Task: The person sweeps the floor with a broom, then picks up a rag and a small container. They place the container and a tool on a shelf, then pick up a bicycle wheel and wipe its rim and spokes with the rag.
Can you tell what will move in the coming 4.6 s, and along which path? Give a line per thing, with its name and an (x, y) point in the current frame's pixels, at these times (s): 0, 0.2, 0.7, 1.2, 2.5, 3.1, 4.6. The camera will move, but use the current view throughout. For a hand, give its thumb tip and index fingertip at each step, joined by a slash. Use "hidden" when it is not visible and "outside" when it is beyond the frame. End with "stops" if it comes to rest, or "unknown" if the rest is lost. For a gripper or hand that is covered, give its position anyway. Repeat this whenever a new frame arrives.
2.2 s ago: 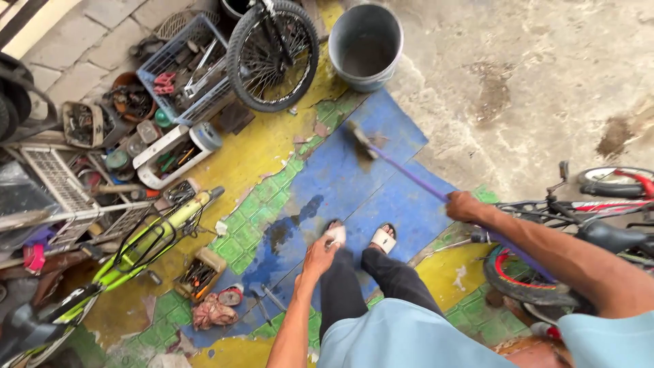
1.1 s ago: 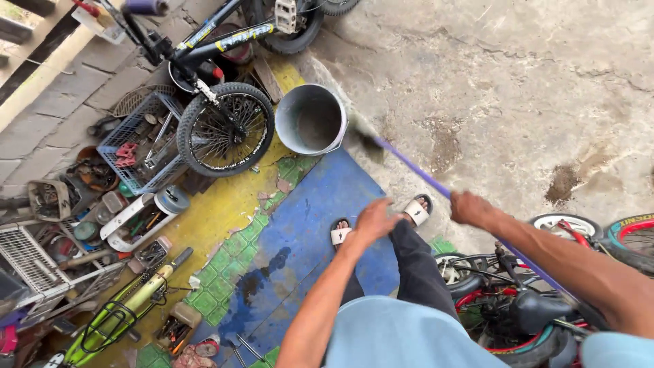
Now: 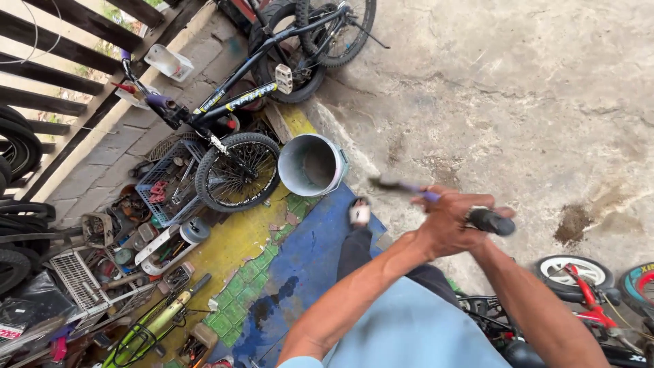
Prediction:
broom with purple handle: (429, 196) (435, 165) (403, 132) (461, 46) outside outside outside
left hand: (500, 221)/(483, 222) (492, 229)/(504, 217) (466, 129)/(461, 130) (556, 70)/(577, 46) outside outside outside
right hand: (438, 192)/(424, 185) (437, 148)/(427, 146) (415, 134)/(404, 134) (460, 62)/(452, 65) outside outside outside

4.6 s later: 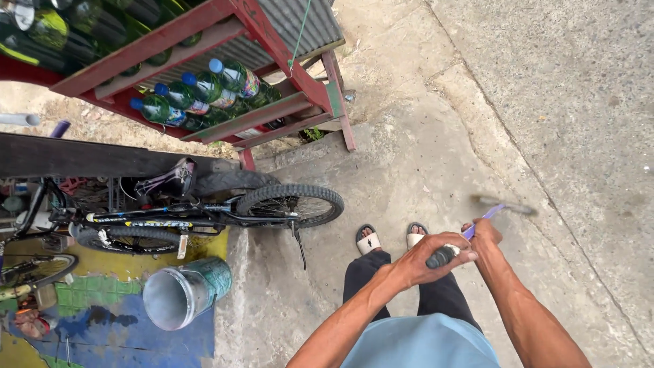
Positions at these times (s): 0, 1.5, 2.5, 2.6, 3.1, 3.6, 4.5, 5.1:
broom with purple handle: (473, 229) outside outside outside outside outside outside outside
left hand: (475, 259)/(470, 254) outside outside outside outside outside outside outside
right hand: (474, 213)/(473, 216) outside outside outside outside outside outside outside

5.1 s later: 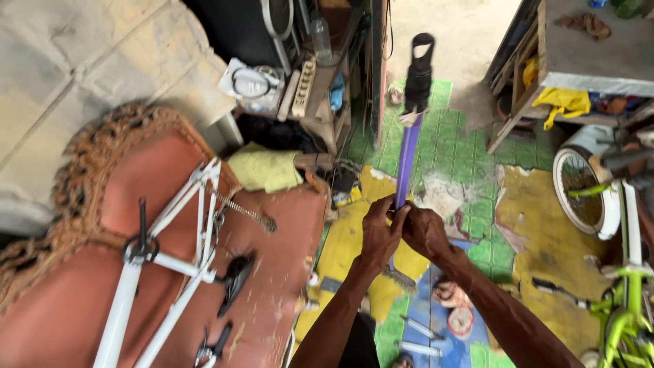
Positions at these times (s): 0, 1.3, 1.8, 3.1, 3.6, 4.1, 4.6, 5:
broom with purple handle: (402, 194) (369, 11) outside outside outside outside hidden hidden
green and brown wooden door: (378, 66) outside outside outside outside outside outside outside
left hand: (407, 207)/(400, 198) (372, 5)/(369, 1) outside outside outside outside outside outside
right hand: (400, 216)/(401, 211) outside outside outside outside outside outside (434, 101)/(441, 88)

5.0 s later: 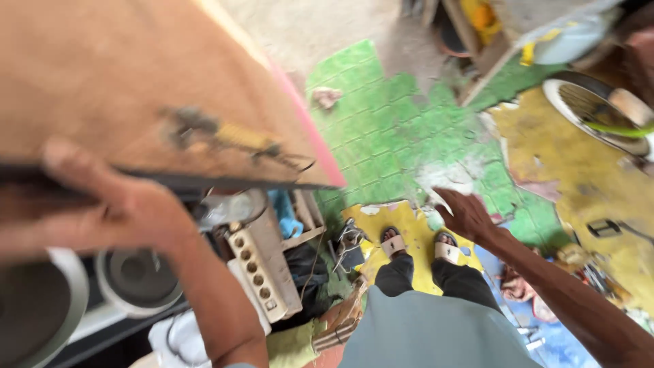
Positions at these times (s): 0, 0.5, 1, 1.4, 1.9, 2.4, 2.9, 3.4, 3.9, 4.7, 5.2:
green and brown wooden door: (163, 97) (529, 242) (529, 242) (529, 242) (529, 242) (529, 242) (529, 242) hidden hidden hidden hidden
pair of metal tire levers: (530, 336) (530, 336) (530, 336) (530, 336) (530, 336) (530, 336) (530, 336) (530, 336) (530, 336) (530, 336) (517, 340)
left hand: (75, 165)/(14, 187) (418, 186)/(403, 150) (478, 248)/(491, 223) (521, 271)/(537, 258) (532, 275)/(536, 261) (490, 271)/(491, 258) (502, 262)/(505, 254) (520, 301)/(535, 294) (538, 303)/(565, 299) (535, 291)/(535, 286) (535, 310)/(562, 304)
right hand: (436, 207)/(432, 185) (540, 328)/(552, 320) outside outside outside outside (525, 361)/(527, 361) (540, 333)/(558, 335) (539, 309)/(572, 307) (519, 301)/(558, 302) (523, 347)/(528, 353)

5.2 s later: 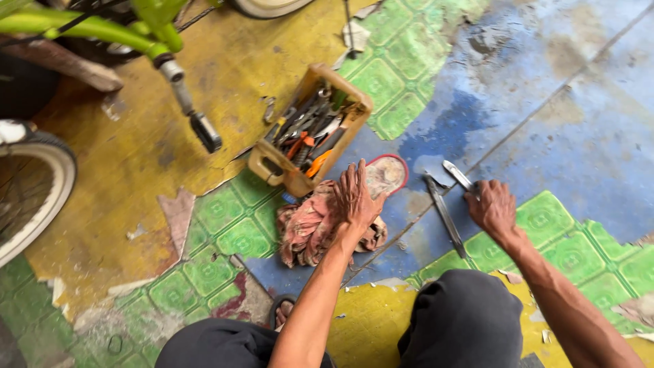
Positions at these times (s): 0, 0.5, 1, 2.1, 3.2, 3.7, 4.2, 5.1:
dirty pink rag: (315, 225) (315, 225) (315, 225) (315, 225) (315, 225) (315, 225) (315, 225) (328, 198)
small red-rimmed oval container: (384, 175) (389, 183) (397, 189) (284, 188) (276, 221) (279, 220) (277, 223) (265, 202)
pair of metal tire levers: (455, 199) (445, 207) (433, 203) (378, 145) (294, 112) (227, 95) (300, 126) (335, 160)
tan plastic toolbox with tools: (311, 131) (311, 131) (311, 131) (311, 131) (265, 91) (193, 71) (189, 63) (189, 63)
left hand: (387, 191)/(361, 155) (396, 198)/(369, 164) (399, 205)/(378, 183) (281, 186)/(270, 184) (273, 199)/(239, 205) (275, 198)/(241, 205) (278, 203)/(242, 207) (272, 189)/(224, 211)
right hand: (464, 189)/(473, 181) (444, 207)/(453, 199) (436, 217)/(446, 205) (362, 143)/(374, 151) (276, 108)/(289, 112) (201, 75)/(201, 83) (298, 136)/(307, 129) (324, 175)/(337, 169)

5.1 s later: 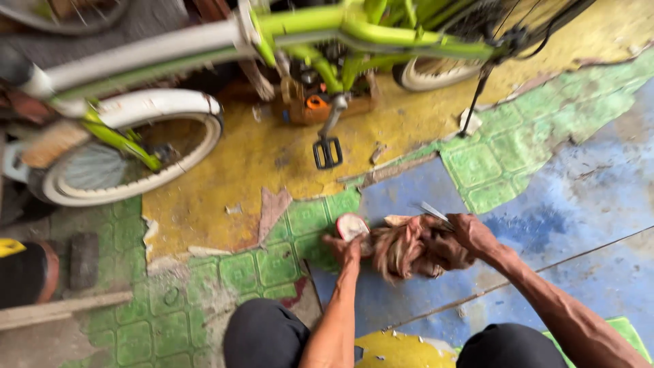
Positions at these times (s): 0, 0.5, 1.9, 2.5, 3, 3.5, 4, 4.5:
dirty pink rag: (417, 248) (402, 251) outside (508, 97) hidden hidden hidden hidden
small red-rimmed oval container: (353, 231) (340, 262) outside outside outside outside outside hidden
pair of metal tire levers: (441, 218) (425, 235) outside outside hidden (596, 160) outside hidden
left hand: (368, 222)/(316, 225) (347, 252)/(314, 258) outside outside outside outside outside unknown
right hand: (424, 227)/(433, 227) (394, 237)/(416, 247) outside outside unknown

